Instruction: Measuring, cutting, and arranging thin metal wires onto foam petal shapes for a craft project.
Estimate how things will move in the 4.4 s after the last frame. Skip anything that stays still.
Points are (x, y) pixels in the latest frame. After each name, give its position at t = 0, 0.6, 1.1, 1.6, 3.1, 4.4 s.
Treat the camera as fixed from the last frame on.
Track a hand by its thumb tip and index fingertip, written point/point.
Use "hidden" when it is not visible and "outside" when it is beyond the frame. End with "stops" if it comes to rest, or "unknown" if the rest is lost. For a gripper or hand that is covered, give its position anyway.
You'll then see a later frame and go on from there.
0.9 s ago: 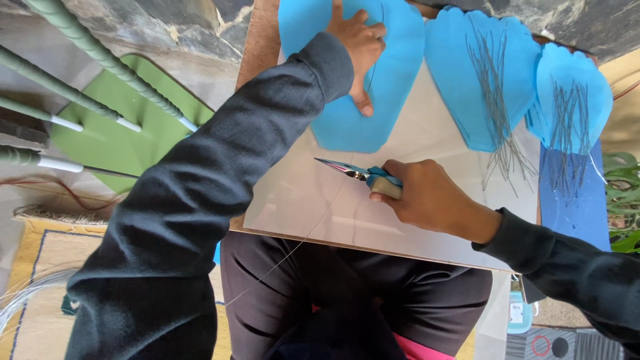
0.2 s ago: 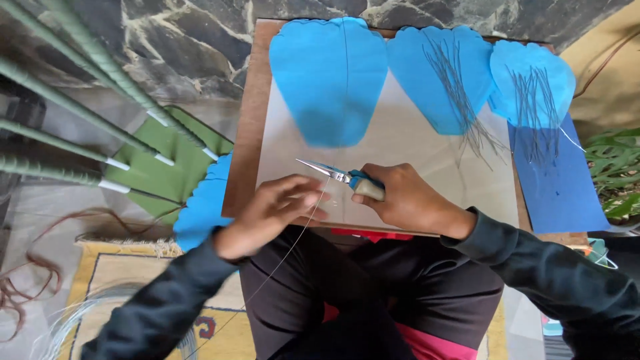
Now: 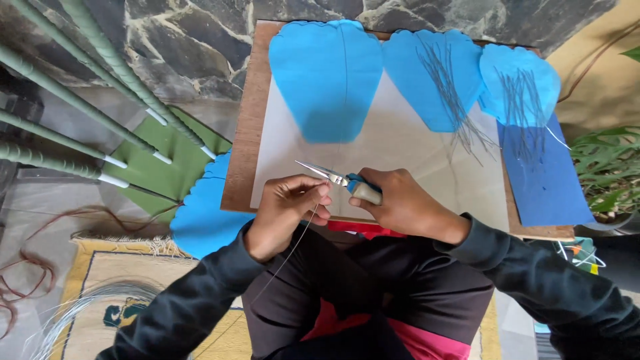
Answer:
blue-handled needle-nose pliers: (345, 182) (366, 217) (351, 254) (352, 254) (399, 177) (397, 188)
thin silver wire piece: (345, 95) (334, 126) (325, 150) (307, 146) (341, 201) (378, 247)
long silver wire strand of the coil: (280, 266) (254, 256) (276, 252) (265, 281) hidden hidden
left hand: (325, 190)/(328, 185) (265, 171)/(269, 167) (328, 160)/(334, 154) (312, 156)/(316, 155) (345, 213)/(352, 212) (373, 258)/(382, 259)
right hand: (354, 196)/(359, 190) (390, 232)/(385, 213) (377, 260)/(364, 241) (369, 263)/(376, 253) (411, 192)/(417, 182) (408, 173)/(406, 179)

